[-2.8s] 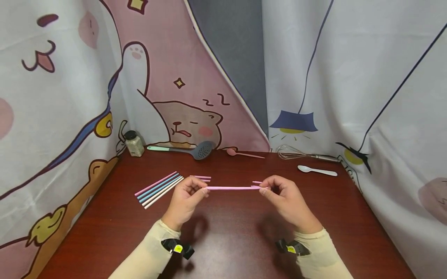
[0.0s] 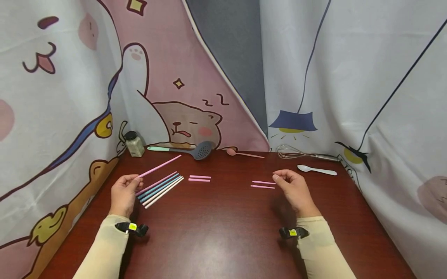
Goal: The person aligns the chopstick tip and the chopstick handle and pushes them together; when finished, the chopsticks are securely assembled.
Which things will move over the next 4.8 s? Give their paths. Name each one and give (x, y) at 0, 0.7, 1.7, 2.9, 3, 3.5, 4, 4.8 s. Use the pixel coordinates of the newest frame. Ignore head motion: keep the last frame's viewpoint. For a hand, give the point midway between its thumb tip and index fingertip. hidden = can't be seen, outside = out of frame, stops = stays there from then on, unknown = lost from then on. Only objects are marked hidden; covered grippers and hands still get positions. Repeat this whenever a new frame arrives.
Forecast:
pink chopstick: (159, 167) (152, 175) (155, 180) stops
pink chopstick handle: (200, 180) (200, 180) (200, 180) (200, 180) (200, 180) (201, 184) (209, 181) (215, 180)
left hand: (144, 177) (137, 184) (144, 186) (198, 181) (198, 181) (196, 186) (203, 184) (210, 180)
right hand: (279, 175) (280, 177) (280, 176) (276, 189) (276, 190) (278, 192) (278, 189) (276, 185)

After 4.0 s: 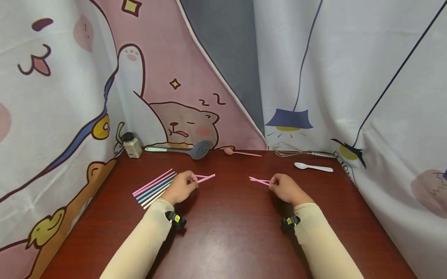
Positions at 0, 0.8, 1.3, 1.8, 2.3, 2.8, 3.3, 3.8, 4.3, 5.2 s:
pink chopstick handle: (205, 179) (214, 178) (218, 181) (220, 183) (222, 185) (221, 182) (222, 184) (223, 183) (214, 181) (144, 171)
pink chopstick tip: (261, 181) (255, 178) (250, 183) (250, 184) (250, 185) (253, 183) (253, 184) (253, 182) (248, 180) (167, 163)
left hand: (201, 183) (208, 179) (211, 182) (213, 183) (214, 185) (213, 183) (214, 184) (215, 184) (203, 183) (139, 174)
right hand: (276, 187) (273, 183) (269, 186) (268, 188) (267, 187) (267, 185) (267, 185) (267, 185) (266, 184) (269, 177)

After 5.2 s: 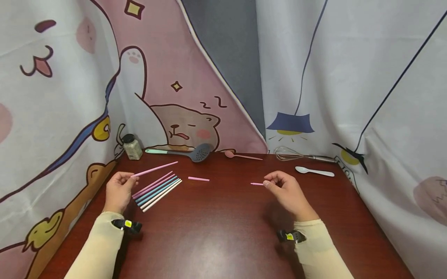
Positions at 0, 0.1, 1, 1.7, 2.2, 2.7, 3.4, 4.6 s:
pink chopstick handle: (144, 173) (142, 174) (141, 181) (141, 185) stops
pink chopstick tip: (167, 165) (164, 166) (161, 172) stops
pink chopstick handle: (199, 179) (199, 179) (199, 179) (199, 179) (199, 179) (200, 179) (200, 181) (209, 176)
pink chopstick tip: (258, 184) (258, 184) (258, 184) (260, 184) (261, 184) (261, 185) (261, 185) (248, 179)
left hand: (139, 176) (136, 177) (134, 186) (134, 193) (162, 179) (198, 177) (198, 182) (211, 181)
right hand: (270, 181) (272, 180) (274, 180) (275, 186) (276, 188) (277, 190) (277, 189) (268, 186)

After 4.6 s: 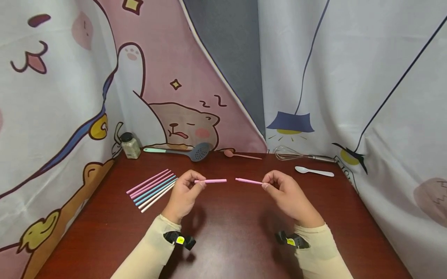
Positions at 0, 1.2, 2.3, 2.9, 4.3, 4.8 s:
pink chopstick handle: (212, 181) (217, 187) (221, 185) (222, 186) (167, 167) (140, 171)
pink chopstick tip: (250, 181) (248, 187) (253, 185) (254, 186) (191, 157) (161, 164)
left hand: (210, 181) (214, 186) (212, 186) (214, 186) (159, 172) (134, 174)

